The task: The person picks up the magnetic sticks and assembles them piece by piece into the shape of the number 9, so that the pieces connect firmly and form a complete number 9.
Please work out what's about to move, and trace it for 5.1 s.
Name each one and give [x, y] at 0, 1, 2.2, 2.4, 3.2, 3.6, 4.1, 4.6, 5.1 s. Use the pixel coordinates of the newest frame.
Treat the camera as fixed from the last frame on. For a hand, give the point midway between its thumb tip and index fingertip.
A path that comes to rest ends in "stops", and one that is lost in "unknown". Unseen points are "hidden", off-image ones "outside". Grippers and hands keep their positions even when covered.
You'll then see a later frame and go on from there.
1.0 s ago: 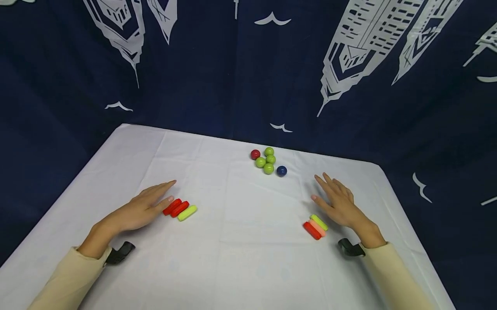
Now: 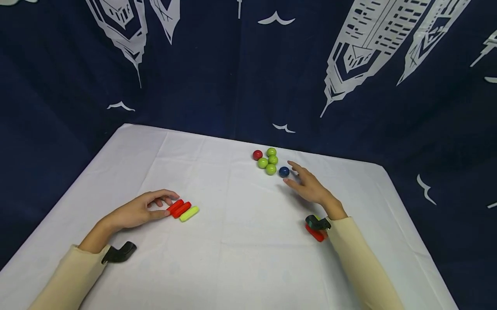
blue magnetic ball: [284, 172] [287, 173] [282, 209] [280, 209] stops
red magnetic stick: [175, 207] [175, 207] [175, 205] [175, 205] [172, 197] [206, 186] [252, 194] [263, 201] [263, 203]
left hand: [180, 206] [179, 206] [178, 206] [176, 207] [177, 201] [212, 190] [257, 196] [269, 203] [268, 206]
right hand: [292, 170] [289, 172] [285, 211] [283, 211] [283, 212] [282, 210] stops

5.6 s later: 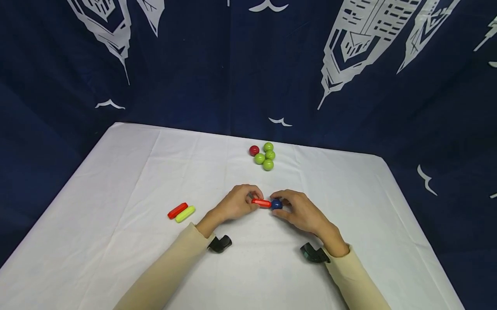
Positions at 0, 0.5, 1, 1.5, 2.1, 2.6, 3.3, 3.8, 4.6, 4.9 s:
red magnetic ball: [254, 151] [254, 151] [254, 151] [254, 151] [254, 151] [254, 151] [254, 150] [251, 151] [246, 169] [247, 188]
left hand: [266, 205] [265, 205] [260, 198] [257, 172] [255, 147] [260, 147] [261, 148] [259, 149] [255, 167] [256, 188]

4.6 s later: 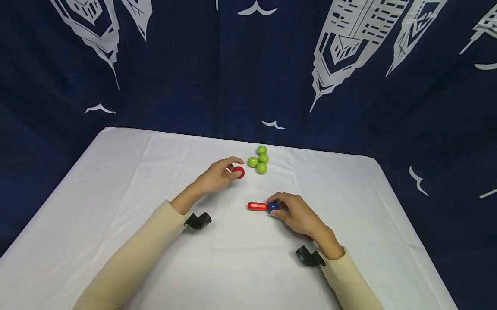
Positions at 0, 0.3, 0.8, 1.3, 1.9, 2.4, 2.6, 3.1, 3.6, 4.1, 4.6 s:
red magnetic ball: [238, 172] [240, 192] [240, 203] stops
left hand: [247, 170] [248, 191] [247, 202] [247, 204] [247, 204] [227, 197] [215, 200] [189, 209] [181, 214] [181, 213] [179, 207]

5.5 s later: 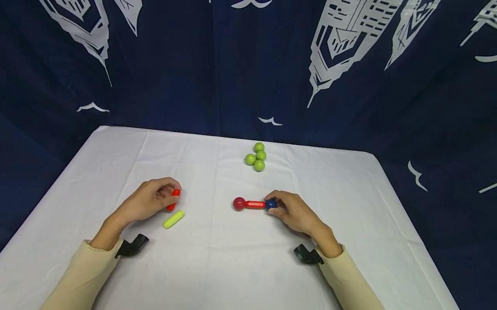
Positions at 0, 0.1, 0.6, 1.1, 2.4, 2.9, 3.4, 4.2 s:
red magnetic stick: [173, 200] [175, 198] [191, 204] [217, 215] [237, 220] stops
left hand: [184, 196] [186, 195] [204, 201] [231, 210] [246, 208] [246, 210] stops
right hand: [271, 208] [271, 207] [271, 207] [271, 207] [271, 207] [271, 207] [272, 202] [269, 166]

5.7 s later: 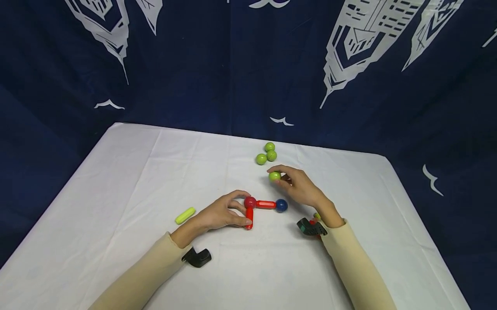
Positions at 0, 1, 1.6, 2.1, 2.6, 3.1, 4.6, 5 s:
green magnetic ball: [274, 177] [273, 209] [261, 232] [257, 233] [249, 235] [250, 232] stops
right hand: [277, 177] [275, 213] [261, 235] [256, 237] [254, 237] [257, 234] [317, 226] [315, 227]

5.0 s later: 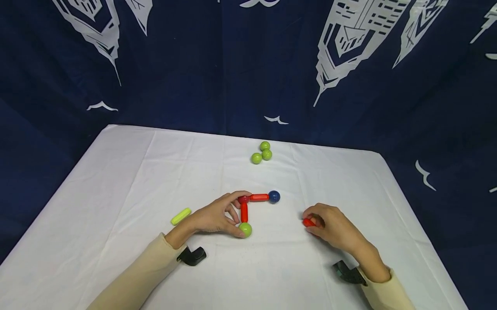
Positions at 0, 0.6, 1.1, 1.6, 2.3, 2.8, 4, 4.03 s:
red magnetic stick: [311, 224] [297, 228] [295, 229] [283, 227] [264, 228] [262, 228] stops
left hand: [254, 214] [254, 214] [254, 214] [253, 214] [253, 212] [252, 213] [251, 229] [250, 229]
right hand: [310, 224] [295, 228] [301, 229] [288, 229] [270, 228] [269, 228] [273, 203] [273, 200]

